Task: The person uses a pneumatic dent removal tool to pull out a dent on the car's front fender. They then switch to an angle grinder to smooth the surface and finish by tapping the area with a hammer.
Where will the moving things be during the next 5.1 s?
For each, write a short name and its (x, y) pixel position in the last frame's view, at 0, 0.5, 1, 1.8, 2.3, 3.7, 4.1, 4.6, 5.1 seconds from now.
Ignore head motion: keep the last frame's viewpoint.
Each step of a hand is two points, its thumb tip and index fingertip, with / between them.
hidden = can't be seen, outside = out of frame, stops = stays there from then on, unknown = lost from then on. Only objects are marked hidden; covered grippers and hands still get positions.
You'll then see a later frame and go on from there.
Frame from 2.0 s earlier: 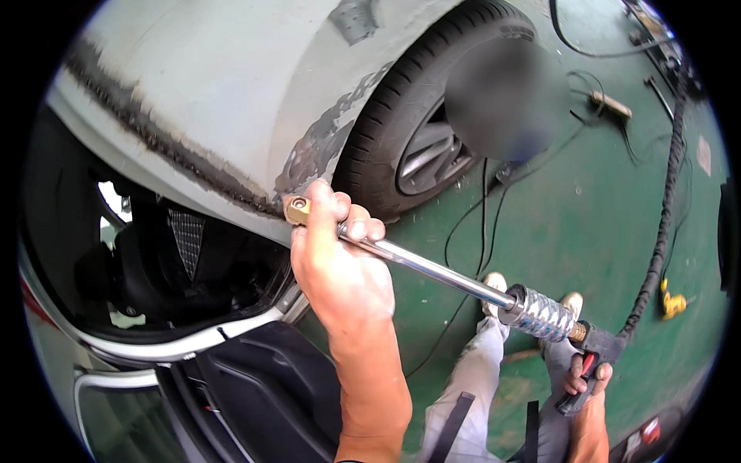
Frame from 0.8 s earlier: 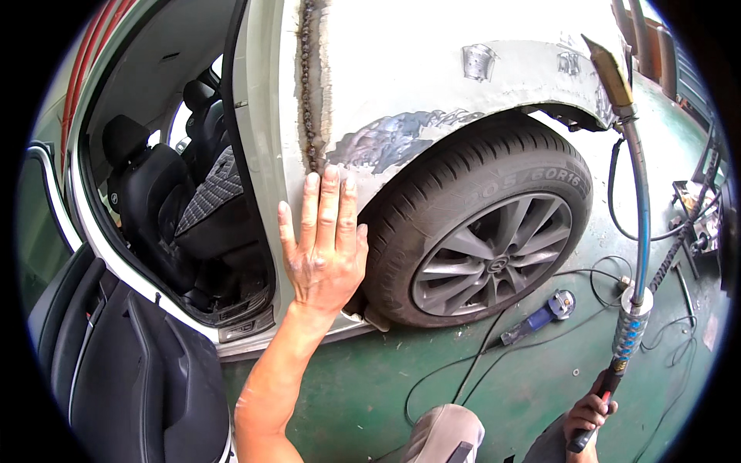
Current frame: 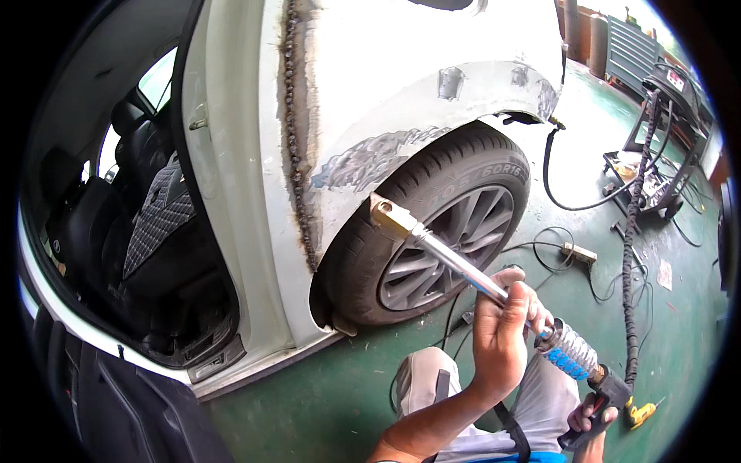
slide-hammer dent puller gun with wrapped cable: (509, 301) (502, 292) (503, 290) (503, 285) (507, 285) (516, 292) (509, 281) (510, 280) (513, 277)
left hand: (516, 292)/(525, 273) (497, 270)/(515, 261) (499, 270)/(516, 260) (503, 262)/(519, 254) (549, 286)/(561, 282) (454, 267)/(526, 283) (448, 250)/(519, 261) (452, 249)/(521, 258) (539, 260)/(556, 269)
right hand: (609, 413)/(590, 409) (606, 420)/(589, 411) (607, 420)/(589, 411) (609, 423)/(593, 414) (612, 420)/(598, 402) (611, 428)/(598, 417) (609, 418)/(595, 410) (618, 420)/(602, 410) (623, 415)/(606, 402)

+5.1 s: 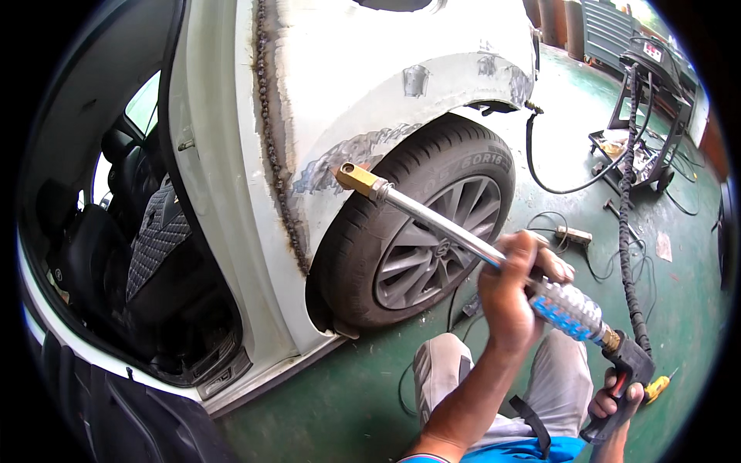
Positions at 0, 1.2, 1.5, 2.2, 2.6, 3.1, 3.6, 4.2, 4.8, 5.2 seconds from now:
slide-hammer dent puller gun with wrapped cable: (500, 262) (494, 271) (493, 272) (489, 279) (486, 276) (482, 281) (482, 283) (490, 266) stops
left hand: (517, 239)/(537, 247) (443, 247)/(500, 253) (443, 248)/(501, 253) (442, 249)/(499, 251) (442, 247)/(500, 248) (523, 256)/(533, 257) (426, 253)/(486, 279) (442, 236)/(504, 248) (514, 253)/(542, 249) (508, 253)/(527, 242)
right hand: (633, 387)/(614, 377) (623, 387)/(605, 382) (623, 388)/(606, 381) (623, 386)/(606, 377) (621, 381)/(604, 376) (617, 383)/(598, 368) (617, 396)/(600, 381) (621, 382)/(606, 374) (618, 383)/(603, 361) (619, 380)/(602, 365)

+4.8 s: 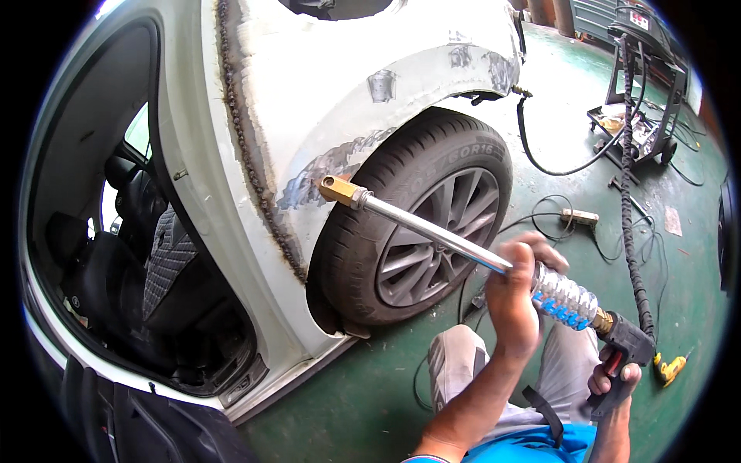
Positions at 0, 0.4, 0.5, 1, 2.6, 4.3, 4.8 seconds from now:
slide-hammer dent puller gun with wrapped cable: (490, 259) (490, 255) (491, 256) (493, 253) (510, 367) stops
steel body hammer: (633, 200) (633, 200) (633, 200) (633, 200) (633, 200) (653, 203) (635, 224)
left hand: (498, 245)/(531, 238) (492, 245)/(515, 232) (448, 247)/(494, 229) (447, 235)/(492, 235) unknown
right hand: (626, 372)/(609, 348) (627, 368)/(609, 353) (628, 365)/(610, 356) (640, 348)/(618, 349) (580, 335)/(594, 318) (641, 231)/(642, 233) (631, 219)/(634, 220)

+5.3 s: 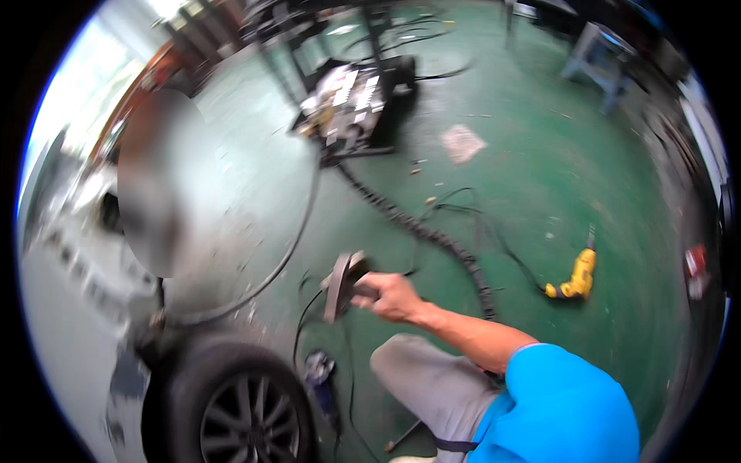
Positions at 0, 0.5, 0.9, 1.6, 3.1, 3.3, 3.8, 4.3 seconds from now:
steel body hammer: (353, 288) (268, 421) outside outside outside outside outside outside
right hand: (365, 300)/(362, 286) (306, 409)/(284, 393) outside outside outside outside outside outside

